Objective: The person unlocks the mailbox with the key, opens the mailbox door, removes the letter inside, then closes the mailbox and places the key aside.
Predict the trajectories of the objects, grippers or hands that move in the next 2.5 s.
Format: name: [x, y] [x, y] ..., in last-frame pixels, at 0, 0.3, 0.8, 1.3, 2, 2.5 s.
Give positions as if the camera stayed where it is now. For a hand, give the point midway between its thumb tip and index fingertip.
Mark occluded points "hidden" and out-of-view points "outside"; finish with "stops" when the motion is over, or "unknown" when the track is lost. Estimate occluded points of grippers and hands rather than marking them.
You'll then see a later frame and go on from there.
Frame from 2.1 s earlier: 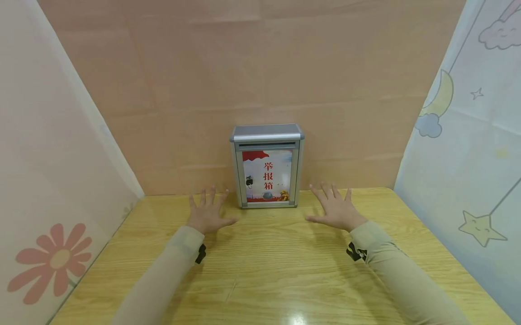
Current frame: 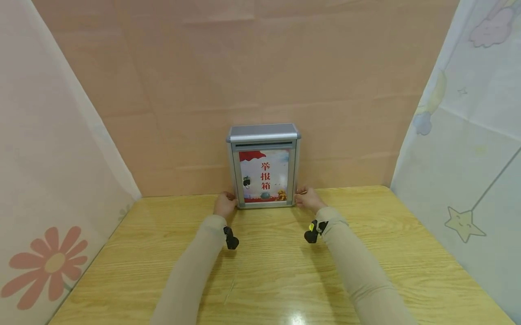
right hand: [298, 195] [300, 195] [300, 196] [300, 196] [282, 196] [247, 187]

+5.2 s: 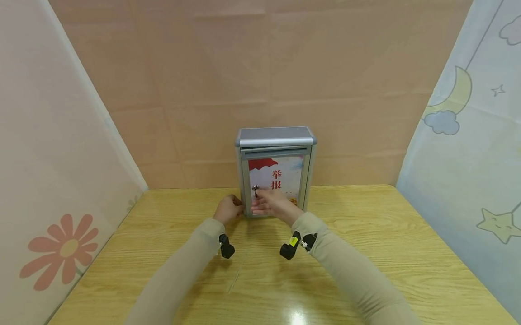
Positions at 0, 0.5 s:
small black-headed key: [256, 191] [262, 201]
right hand: [260, 192] [265, 205]

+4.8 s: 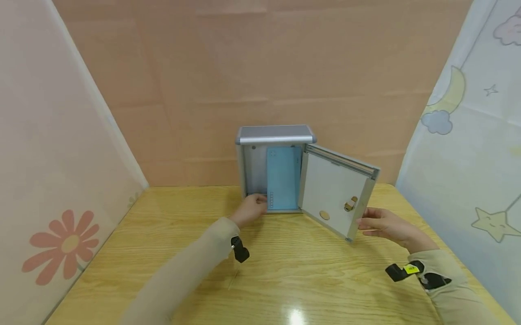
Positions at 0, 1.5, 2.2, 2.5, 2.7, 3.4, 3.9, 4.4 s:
light blue envelope: [283, 179] [228, 173] [214, 218] [218, 224] [218, 225] [219, 226] [224, 227] [224, 227]
left hand: [270, 203] [212, 174] [200, 214] [207, 220] [206, 224] [205, 225] [233, 194] [244, 196]

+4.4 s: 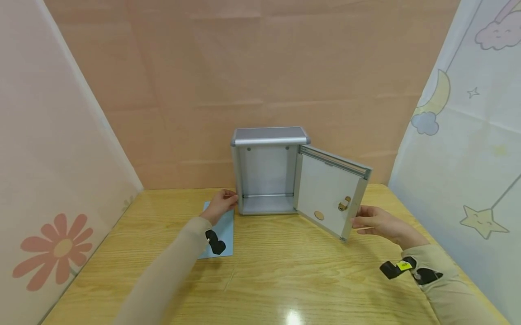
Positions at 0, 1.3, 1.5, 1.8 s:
right hand: [356, 218] [316, 240] [317, 237] [322, 227]

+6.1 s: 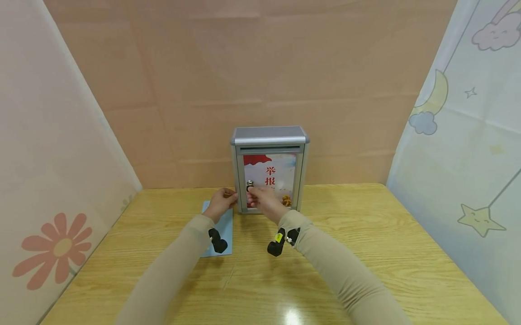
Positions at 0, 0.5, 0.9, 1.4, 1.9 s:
small black-headed key: [249, 189] [249, 190] [260, 210] [297, 228] [298, 229]
right hand: [250, 192] [250, 195] [264, 217] [305, 234] [307, 235]

